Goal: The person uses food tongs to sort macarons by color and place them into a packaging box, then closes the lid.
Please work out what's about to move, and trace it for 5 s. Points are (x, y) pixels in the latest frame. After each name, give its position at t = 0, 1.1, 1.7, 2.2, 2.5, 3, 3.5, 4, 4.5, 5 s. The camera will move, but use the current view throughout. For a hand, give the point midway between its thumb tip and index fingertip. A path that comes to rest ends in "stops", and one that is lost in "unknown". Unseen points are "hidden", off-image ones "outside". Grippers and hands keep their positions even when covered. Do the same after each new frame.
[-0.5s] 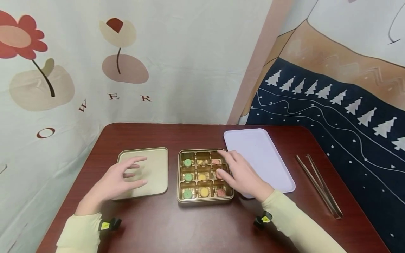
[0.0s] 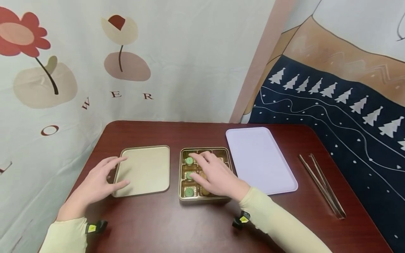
square gold tin lid: (143, 170) (143, 172) (140, 171) (140, 171) (144, 170) (163, 172) (166, 174) (188, 171) (207, 169) (209, 171)
left hand: (122, 171) (114, 171) (109, 170) (109, 168) (112, 166) (129, 166) (132, 168) (154, 166) (175, 165) (174, 163)
right hand: (185, 165) (180, 171) (180, 172) (180, 171) (179, 171) (180, 168) (187, 166) (209, 165) (227, 165) (230, 164)

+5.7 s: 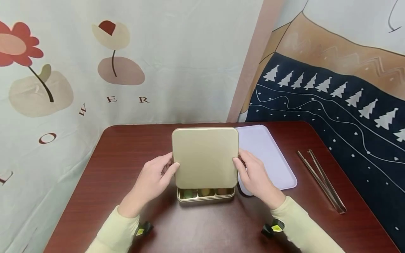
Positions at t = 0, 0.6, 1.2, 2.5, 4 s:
square gold tin lid: (206, 158) (204, 168) stops
left hand: (172, 163) (173, 169) (177, 171) (187, 154) (196, 174)
right hand: (228, 156) (223, 164) (220, 167) (207, 154) (204, 173)

